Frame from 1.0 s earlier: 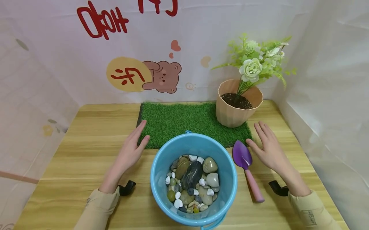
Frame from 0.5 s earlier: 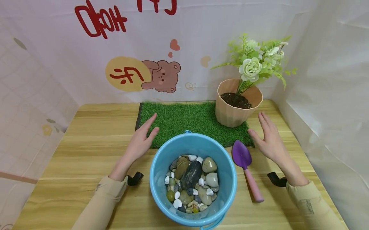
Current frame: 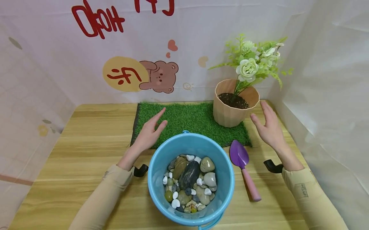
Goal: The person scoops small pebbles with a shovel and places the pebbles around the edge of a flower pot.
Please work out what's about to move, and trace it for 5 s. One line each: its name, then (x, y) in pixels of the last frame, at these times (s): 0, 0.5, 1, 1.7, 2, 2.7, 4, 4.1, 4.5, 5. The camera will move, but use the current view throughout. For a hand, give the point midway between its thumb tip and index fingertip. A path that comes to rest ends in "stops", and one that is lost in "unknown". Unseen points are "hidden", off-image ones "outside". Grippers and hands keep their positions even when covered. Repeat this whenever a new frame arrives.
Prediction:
peach flower pot with white flowers: (235, 105) (235, 105) (235, 105) (234, 105) (233, 104) (231, 103) (210, 105) (207, 105) (197, 108) (188, 109)
left hand: (166, 115) (175, 111) (184, 108) (194, 101) (202, 98) (211, 97) (191, 99) (188, 99) (179, 100) (170, 102)
right hand: (258, 107) (261, 96) (260, 92) (255, 90) (255, 91) (253, 92) (232, 91) (229, 92) (219, 95) (209, 96)

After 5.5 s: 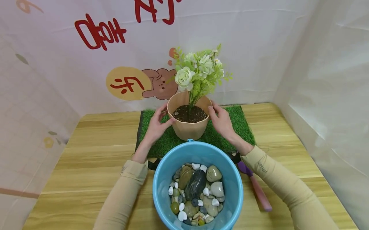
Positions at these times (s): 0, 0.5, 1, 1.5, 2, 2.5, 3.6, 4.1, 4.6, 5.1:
left hand: (172, 111) (172, 112) (171, 112) (171, 113) (165, 114) (161, 125) (173, 148) (174, 153) stops
right hand: (211, 103) (211, 105) (211, 104) (211, 104) (216, 111) (234, 134) (252, 173) (254, 176) (256, 182) (260, 177)

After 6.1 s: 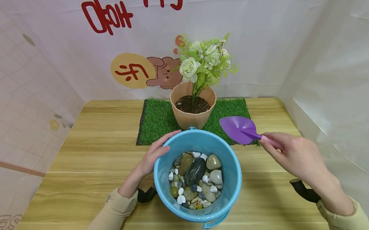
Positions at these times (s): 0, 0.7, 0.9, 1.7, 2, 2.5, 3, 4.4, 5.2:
purple trowel with pink handle: (257, 136) (225, 145) (221, 147) (211, 150) (210, 151) (212, 153) (209, 160) (209, 169) (205, 177)
large black stone: (195, 172) (195, 172) (195, 172) (195, 172) (195, 173) (196, 176) (195, 179) (188, 187) (179, 191)
right hand: (263, 144) (233, 147) (232, 151) (231, 150) (229, 145) (232, 147) (228, 152) (224, 167) (218, 179)

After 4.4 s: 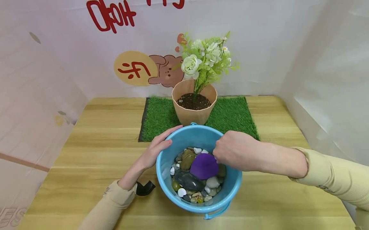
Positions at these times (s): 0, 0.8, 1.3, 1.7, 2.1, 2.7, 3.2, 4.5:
purple trowel with pink handle: (210, 163) (205, 171) (204, 174) (206, 170) (210, 166) (224, 157) (231, 137) (213, 100)
large black stone: (189, 181) (181, 185) (181, 183) (179, 180) (180, 176) (191, 162) (199, 137) (192, 95)
right hand: (224, 162) (219, 172) (215, 177) (215, 174) (218, 171) (231, 163) (238, 141) (224, 105)

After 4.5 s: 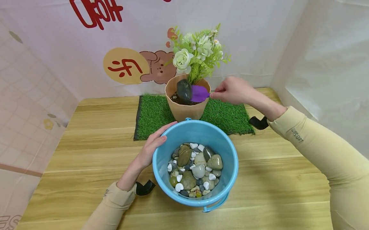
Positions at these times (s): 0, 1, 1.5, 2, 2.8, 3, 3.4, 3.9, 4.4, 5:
purple trowel with pink handle: (206, 95) (194, 92) (192, 95) (193, 97) (202, 93) (206, 94) (216, 101) (220, 120) (214, 142) (208, 141)
large black stone: (184, 91) (177, 90) (177, 93) (180, 96) stops
right hand: (217, 99) (204, 95) (201, 96) (202, 96) (216, 93) (218, 99) (231, 106) (234, 125) (230, 145) (228, 140)

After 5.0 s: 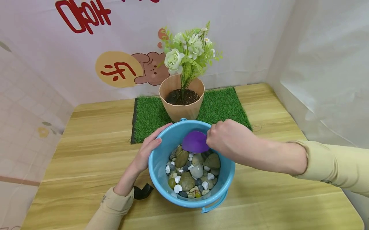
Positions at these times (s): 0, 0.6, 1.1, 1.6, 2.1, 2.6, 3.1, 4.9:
purple trowel with pink handle: (202, 141) (201, 143) (202, 146) (194, 154) (195, 155) (195, 154) (195, 155) (192, 154)
olive-brown oval stone: (182, 158) (182, 159) (182, 160) (179, 165) stops
right hand: (222, 138) (220, 142) (221, 145) (210, 151) (208, 155) (209, 154) (209, 155) (205, 152)

